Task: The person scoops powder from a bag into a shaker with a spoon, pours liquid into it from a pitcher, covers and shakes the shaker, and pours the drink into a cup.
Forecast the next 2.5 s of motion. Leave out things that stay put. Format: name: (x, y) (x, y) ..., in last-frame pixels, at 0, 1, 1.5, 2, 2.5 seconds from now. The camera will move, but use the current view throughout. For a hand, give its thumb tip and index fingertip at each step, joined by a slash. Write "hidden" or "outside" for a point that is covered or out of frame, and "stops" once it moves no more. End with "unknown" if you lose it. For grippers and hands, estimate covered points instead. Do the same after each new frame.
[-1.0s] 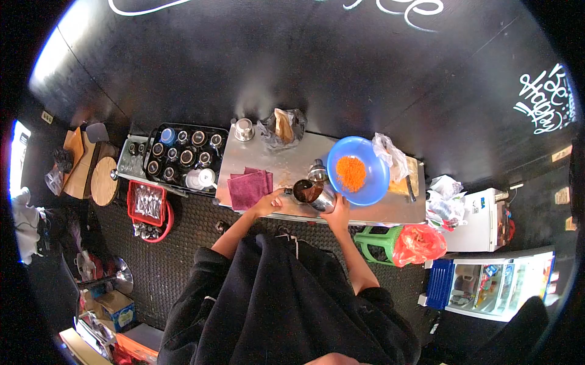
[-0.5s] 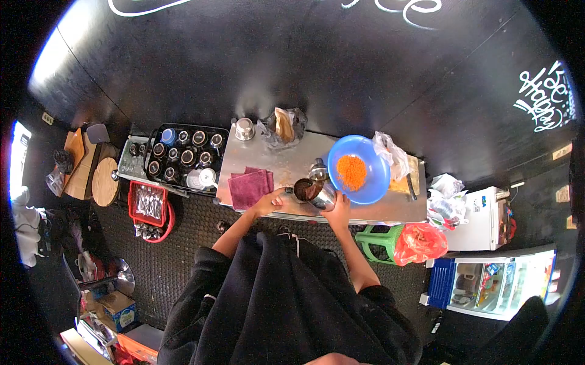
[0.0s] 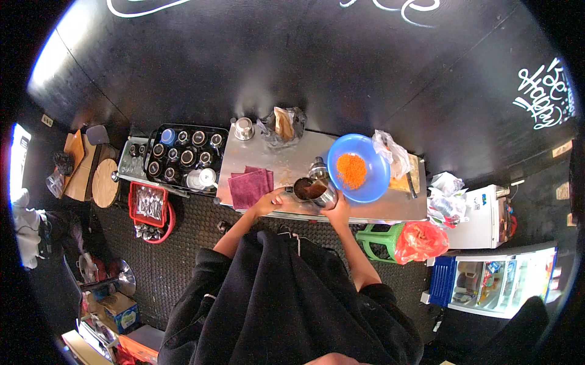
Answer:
stainless steel shaker: (323, 193) (292, 148) stops
dark cup with handle: (303, 189) (303, 189) (303, 189) (303, 189) (287, 193)
left hand: (280, 207)/(284, 188) (278, 199)/(280, 182) (277, 199)/(281, 188) (278, 200)/(281, 189) (273, 187)/(274, 181)
right hand: (322, 209)/(337, 189) (284, 164)/(300, 147) (291, 177)/(311, 150) (303, 201)/(293, 179) (293, 207)/(283, 181)

